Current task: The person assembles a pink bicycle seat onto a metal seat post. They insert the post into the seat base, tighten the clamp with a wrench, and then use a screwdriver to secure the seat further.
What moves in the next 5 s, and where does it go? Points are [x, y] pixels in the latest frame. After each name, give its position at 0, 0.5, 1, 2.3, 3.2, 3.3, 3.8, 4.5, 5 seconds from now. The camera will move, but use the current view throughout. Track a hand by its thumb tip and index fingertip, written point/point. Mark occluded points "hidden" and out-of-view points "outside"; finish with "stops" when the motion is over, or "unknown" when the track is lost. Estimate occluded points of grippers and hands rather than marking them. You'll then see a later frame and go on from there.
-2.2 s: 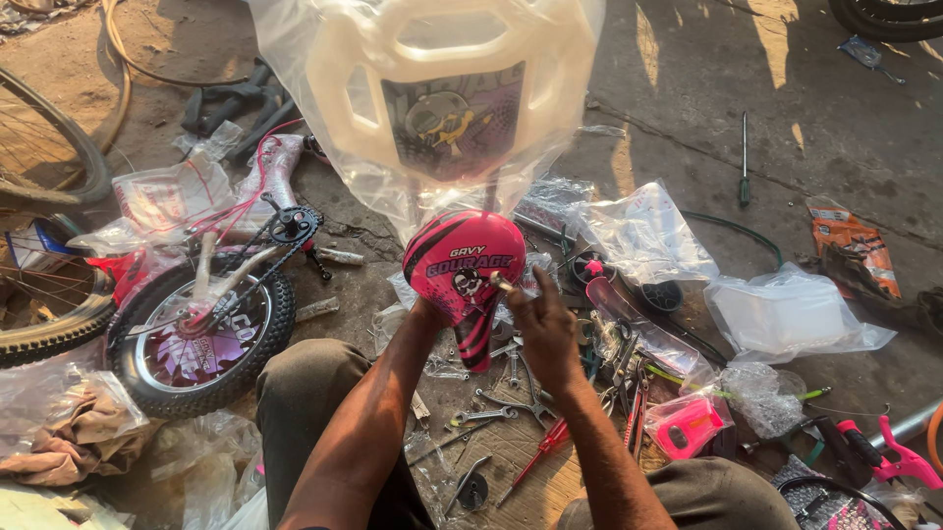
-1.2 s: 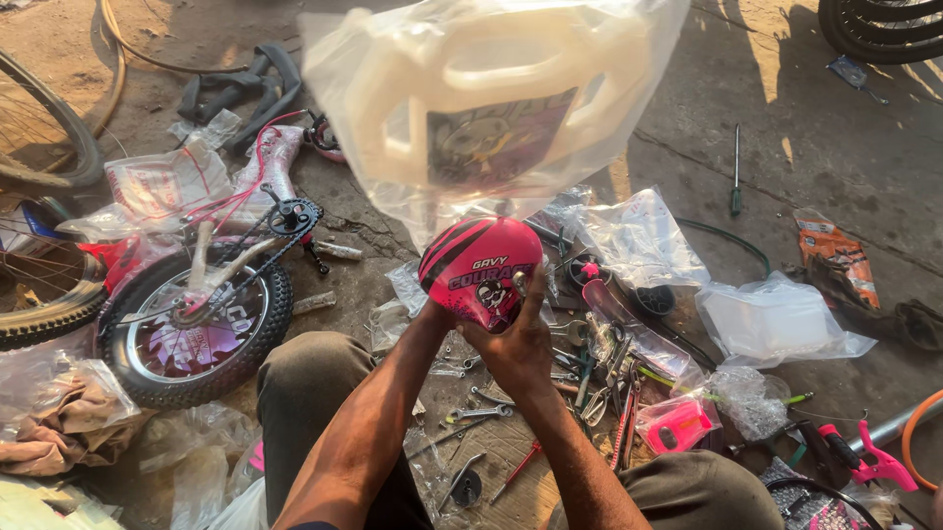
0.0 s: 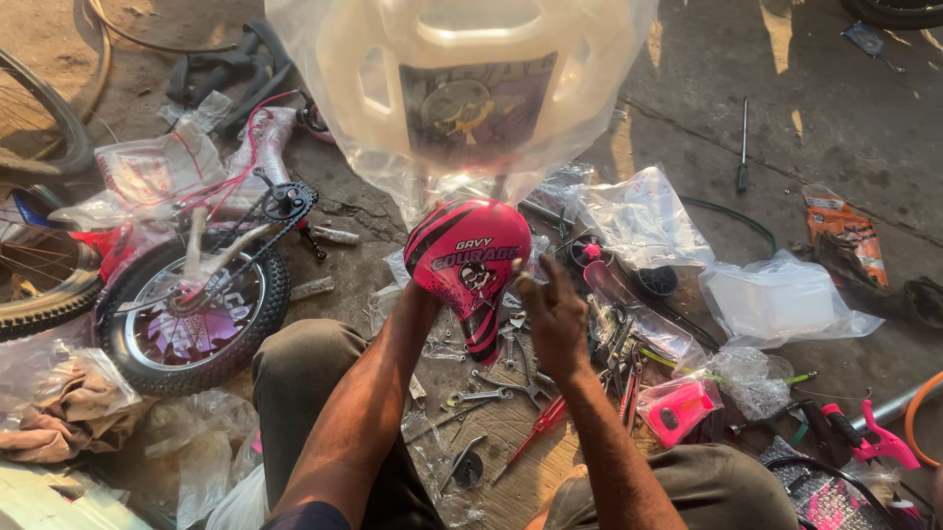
pink bicycle seat with post and plastic-wrapped white backrest: [467, 228] [479, 234] [477, 232] [545, 283] [535, 327] [535, 329] [536, 323] [584, 273] [619, 277]
steel open-ended wrench: [519, 271] [536, 297] [527, 313] [618, 349] hidden hidden hidden hidden [674, 346]
left hand: [464, 227]/[486, 219] [474, 229]/[493, 222] [481, 228]/[494, 220] [517, 331]/[518, 315] [504, 337]/[509, 317] [505, 339]/[509, 318] [507, 347]/[509, 322] [532, 303]/[521, 269] [534, 349]/[528, 351]
right hand: [522, 283]/[539, 258] [526, 302]/[524, 299] [510, 318]/[512, 315] [608, 312]/[604, 308] [605, 373]/[603, 357] [599, 376]/[601, 359] [595, 375]/[599, 355] [640, 334]/[650, 350] [796, 282]/[778, 283]

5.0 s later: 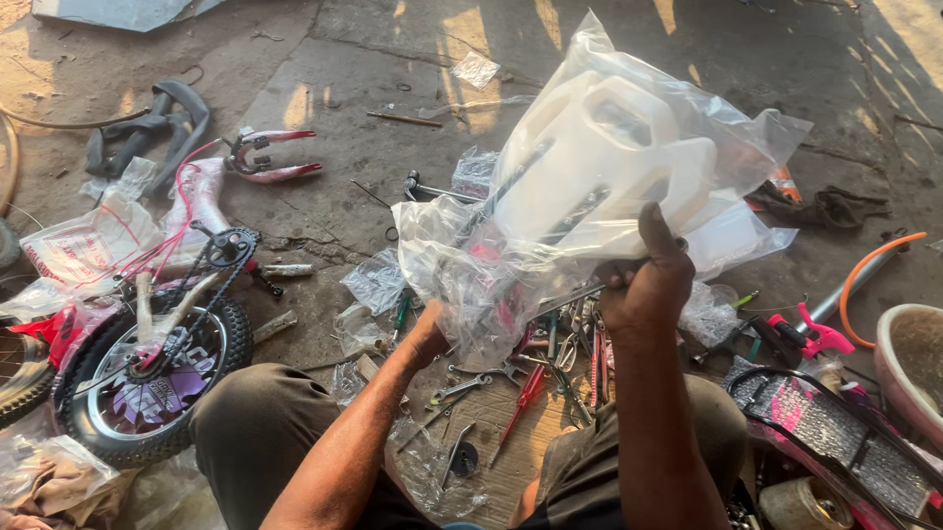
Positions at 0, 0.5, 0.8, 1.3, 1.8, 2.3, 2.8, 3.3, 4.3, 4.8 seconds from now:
pink bicycle seat with post and plastic-wrapped white backrest: [523, 243] [517, 242] [429, 188] [410, 197] [413, 194] [412, 202] [415, 208] [417, 215] [445, 222] [465, 225]
steel open-ended wrench: [575, 294] [684, 293] [591, 328] [517, 292] [493, 270] [500, 266] [475, 302] [462, 302] [507, 297] [482, 365]
left hand: [472, 330]/[469, 334] [508, 333]/[504, 331] [466, 254]/[463, 236] [456, 250]/[456, 246] [452, 258]/[459, 260] [449, 267]/[454, 264] [455, 258]/[457, 259] [465, 259]/[466, 262] [475, 279]/[476, 281] [484, 287]/[484, 295]
right hand: [655, 210]/[646, 214] [815, 226]/[756, 224] [675, 261]/[638, 270] [518, 303]/[509, 295] [512, 278]/[530, 280] [518, 268]/[529, 267] [476, 308]/[457, 332] [472, 300]/[451, 323] [523, 297]/[524, 306] [492, 336]/[477, 355]

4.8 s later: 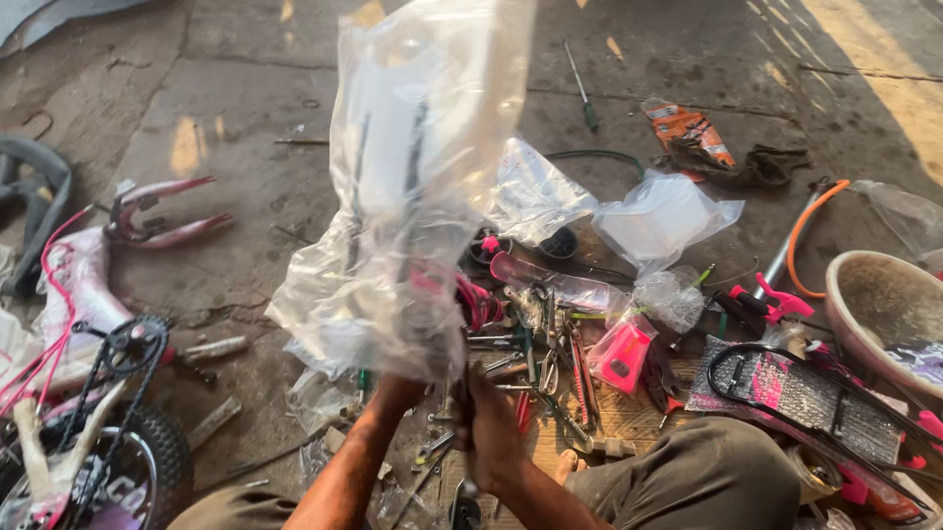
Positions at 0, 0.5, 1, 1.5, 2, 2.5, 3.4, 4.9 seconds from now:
pink bicycle seat with post and plastic-wrapped white backrest: [420, 258] [409, 265] [418, 272] [399, 265] [397, 273] [389, 262] [408, 256] [358, 266]
steel open-ended wrench: [467, 412] [470, 353] [503, 329] [474, 359] [495, 325] [493, 335] [516, 329] hidden
left hand: [454, 323]/[454, 331] [444, 317]/[455, 323] [459, 330]/[460, 345] [449, 314]/[451, 324] [446, 319]/[450, 319] [455, 317]/[460, 327] [447, 314]/[461, 316] [430, 321]/[440, 323]
right hand: [473, 378]/[460, 401] [475, 350]/[464, 369] [513, 331]/[516, 334] [473, 342]/[465, 361] [504, 332]/[517, 336] [473, 344]/[466, 351] [521, 338]/[513, 334] [461, 334]/[447, 360]

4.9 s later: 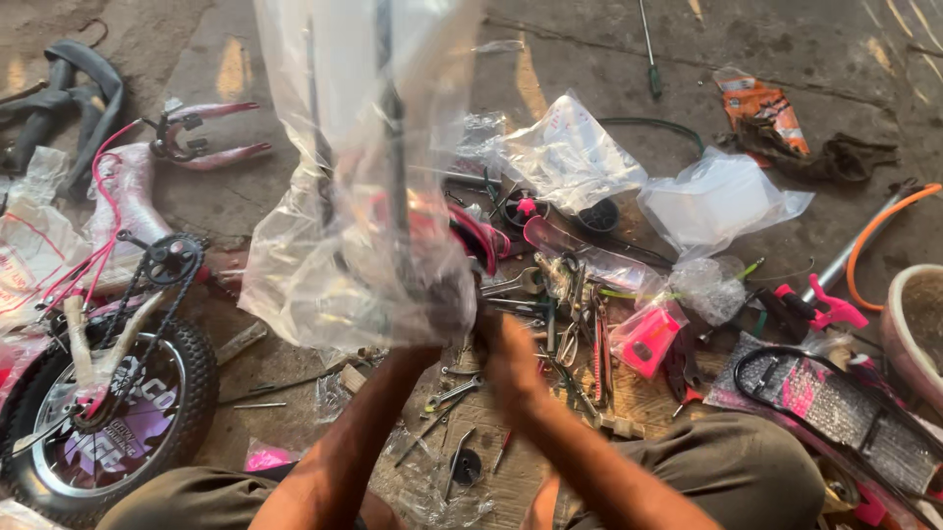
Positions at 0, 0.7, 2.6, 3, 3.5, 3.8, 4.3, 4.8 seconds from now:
pink bicycle seat with post and plastic-wrapped white backrest: [398, 213] [405, 203] [411, 208] [419, 194] [432, 212] [435, 219] [429, 210] [424, 203]
steel open-ended wrench: hidden [508, 287] [496, 342] [496, 306] [519, 288] [518, 293] [473, 385] [507, 288]
left hand: [464, 277]/[472, 281] [468, 273]/[464, 286] [462, 288]/[475, 288] [454, 265]/[456, 262] [438, 271]/[448, 258] [407, 254]/[451, 265] [447, 274]/[470, 279] [446, 267]/[451, 266]
right hand: [493, 293]/[476, 317] [517, 295]/[528, 312] [476, 317]/[470, 336] [507, 310]/[495, 341] [525, 290]/[542, 307] [526, 293]/[538, 303] [496, 331]/[470, 356] [525, 296]/[530, 318]

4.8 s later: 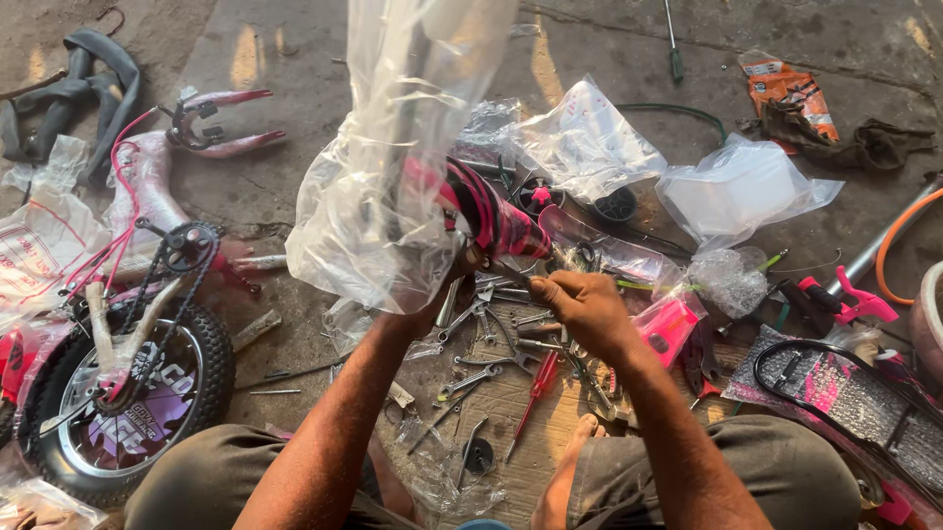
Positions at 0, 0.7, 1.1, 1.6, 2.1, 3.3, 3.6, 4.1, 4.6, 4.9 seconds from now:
pink bicycle seat with post and plastic-wrapped white backrest: [435, 191] [410, 184] [451, 202] [468, 189] [439, 193] [445, 190] [443, 179] [431, 185] [418, 179] [448, 196]
steel open-ended wrench: [519, 277] [522, 266] [529, 289] [453, 384] [525, 273] [522, 287] [521, 291] [521, 280] [518, 281] [529, 281]
left hand: [457, 257]/[461, 255] [459, 237]/[466, 247] [462, 259]/[476, 253] [469, 268]/[480, 273] [485, 258]/[483, 268] [472, 255]/[484, 254] [473, 242]/[483, 243] [468, 263]/[485, 267] [464, 241]/[469, 255] [486, 263]/[485, 272]
right hand: [537, 285]/[542, 308] [536, 283]/[533, 302] [552, 294]/[568, 310] [468, 325]/[465, 341] [540, 279]/[554, 301] [486, 306]/[471, 319] [534, 299]/[512, 321] [506, 301]/[499, 309] [530, 292]/[511, 320] [544, 287]/[552, 305]

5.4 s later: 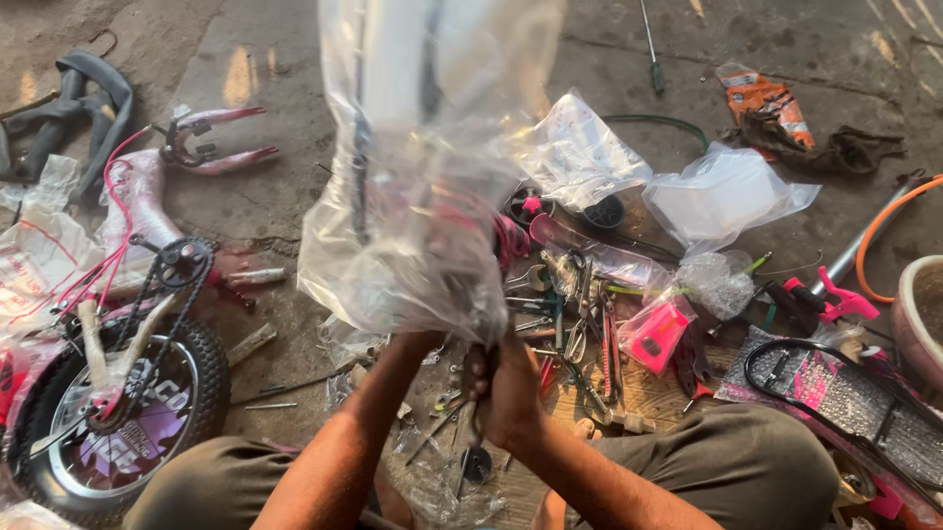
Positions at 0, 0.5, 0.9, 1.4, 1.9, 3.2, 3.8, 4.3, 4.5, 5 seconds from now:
pink bicycle seat with post and plastic-wrapped white backrest: [435, 199] [435, 198] [461, 194] [435, 192] [422, 196] [422, 210] [442, 209] [427, 200] stops
steel open-ended wrench: [480, 390] [514, 278] [475, 384] [518, 273] hidden [470, 384] [507, 303] [499, 315] [513, 285] [505, 284]
left hand: [472, 265]/[473, 269] [476, 265]/[470, 277] [485, 273]/[489, 276] [477, 271]/[484, 271] [492, 284]/[483, 276] [478, 282]/[474, 276] [471, 297]/[470, 269] [464, 267]/[457, 263] stops
right hand: [507, 322]/[486, 343] [530, 287]/[540, 308] [489, 315]/[477, 336] [525, 282]/[541, 308] [490, 307]/[482, 328] [485, 321]/[468, 338] [527, 306]/[533, 325] [514, 314]/[487, 337] [520, 293]/[506, 319] [519, 290]/[515, 316]

